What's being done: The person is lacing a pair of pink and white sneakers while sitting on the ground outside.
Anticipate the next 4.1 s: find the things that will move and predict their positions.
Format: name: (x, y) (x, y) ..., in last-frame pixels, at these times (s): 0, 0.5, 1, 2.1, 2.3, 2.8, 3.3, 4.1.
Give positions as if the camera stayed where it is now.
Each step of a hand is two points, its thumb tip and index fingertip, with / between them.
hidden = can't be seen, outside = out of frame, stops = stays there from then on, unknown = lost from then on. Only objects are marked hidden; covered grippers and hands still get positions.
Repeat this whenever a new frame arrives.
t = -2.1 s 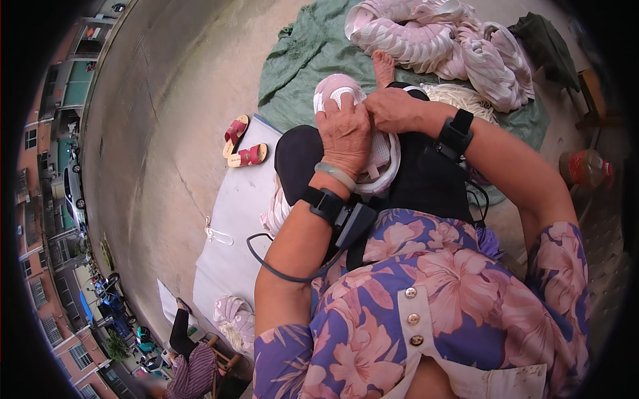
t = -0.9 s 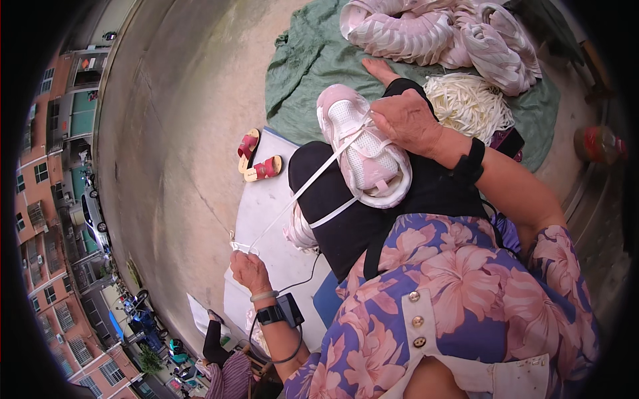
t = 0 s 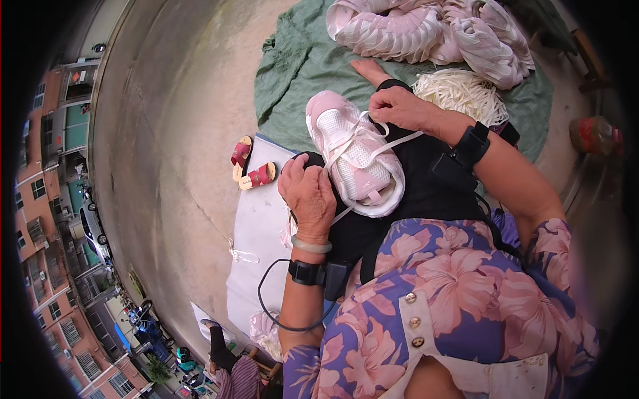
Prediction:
white shoelace: (351, 140) (353, 137) (349, 145) (336, 149) (344, 146) (348, 144) (345, 146) (339, 147)
left hand: (325, 172)/(322, 169) (317, 188)/(315, 188) (265, 271)/(265, 270) (203, 221)/(200, 221) (254, 262)/(250, 261) (222, 294)/(223, 295) (212, 292)/(212, 289) (341, 167)/(328, 131)
right hand: (370, 119)/(373, 121) (356, 82)/(361, 101) (363, 119)/(360, 124) (468, 123)/(474, 124) (464, 123)/(470, 125) (569, 105)/(567, 101) (587, 103)/(584, 96) (348, 159)/(344, 167)

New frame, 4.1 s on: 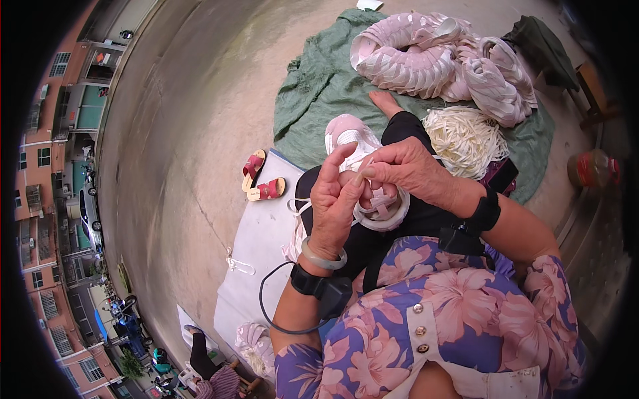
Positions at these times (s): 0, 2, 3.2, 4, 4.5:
white shoelace: (359, 160) (364, 158) (363, 161) (376, 154) (356, 165)
left hand: (360, 175)/(351, 145) (204, 239)/(206, 230) (213, 273)/(214, 265) (233, 281)/(235, 288) (214, 236)/(236, 243)

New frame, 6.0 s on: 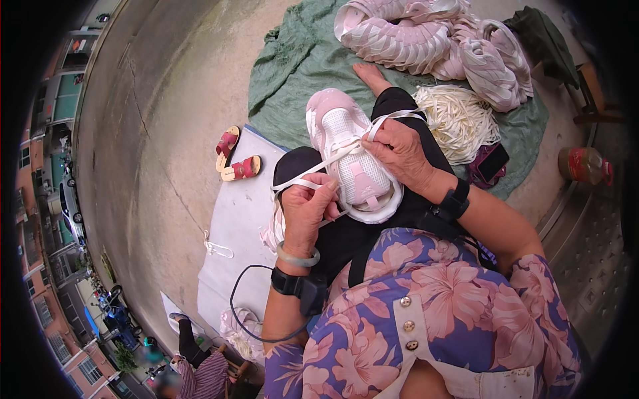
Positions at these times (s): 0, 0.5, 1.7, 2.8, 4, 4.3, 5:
white shoelace: (349, 146) (347, 147) (337, 147) (332, 158) (363, 142) (365, 144) (347, 151)
left hand: (327, 179)/(330, 183) (326, 165)/(329, 164) (329, 154)/(327, 145) (328, 179)/(331, 156) (355, 156)/(355, 149) (363, 152)/(359, 151) (237, 243)/(236, 244)
right hand: (366, 142)/(373, 140) (368, 141)/(381, 141) (359, 164)/(350, 149) (344, 164)/(344, 157) (386, 176)/(385, 140) (381, 162)/(370, 144) (458, 143)/(460, 153)

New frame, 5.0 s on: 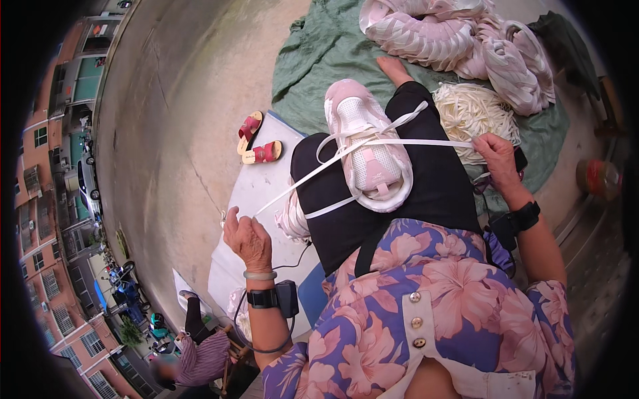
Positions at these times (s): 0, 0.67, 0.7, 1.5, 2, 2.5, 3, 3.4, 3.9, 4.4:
left hand: (251, 221)/(250, 222) (339, 148)/(334, 141) (345, 143)/(340, 137) (342, 138)/(339, 136) (343, 148)/(339, 148) (349, 154)/(341, 162) (365, 157)/(363, 138) (361, 158)/(354, 136) (306, 188)/(299, 170) (313, 207)/(308, 191)
right hand: (474, 140)/(476, 150) (403, 133)/(406, 117) (394, 130)/(396, 117) (410, 150)/(413, 150) (433, 158)/(434, 148) (391, 134)/(400, 148) (378, 128)/(396, 138) (377, 129)/(398, 135) (375, 130)/(390, 130) (402, 156)/(412, 154)

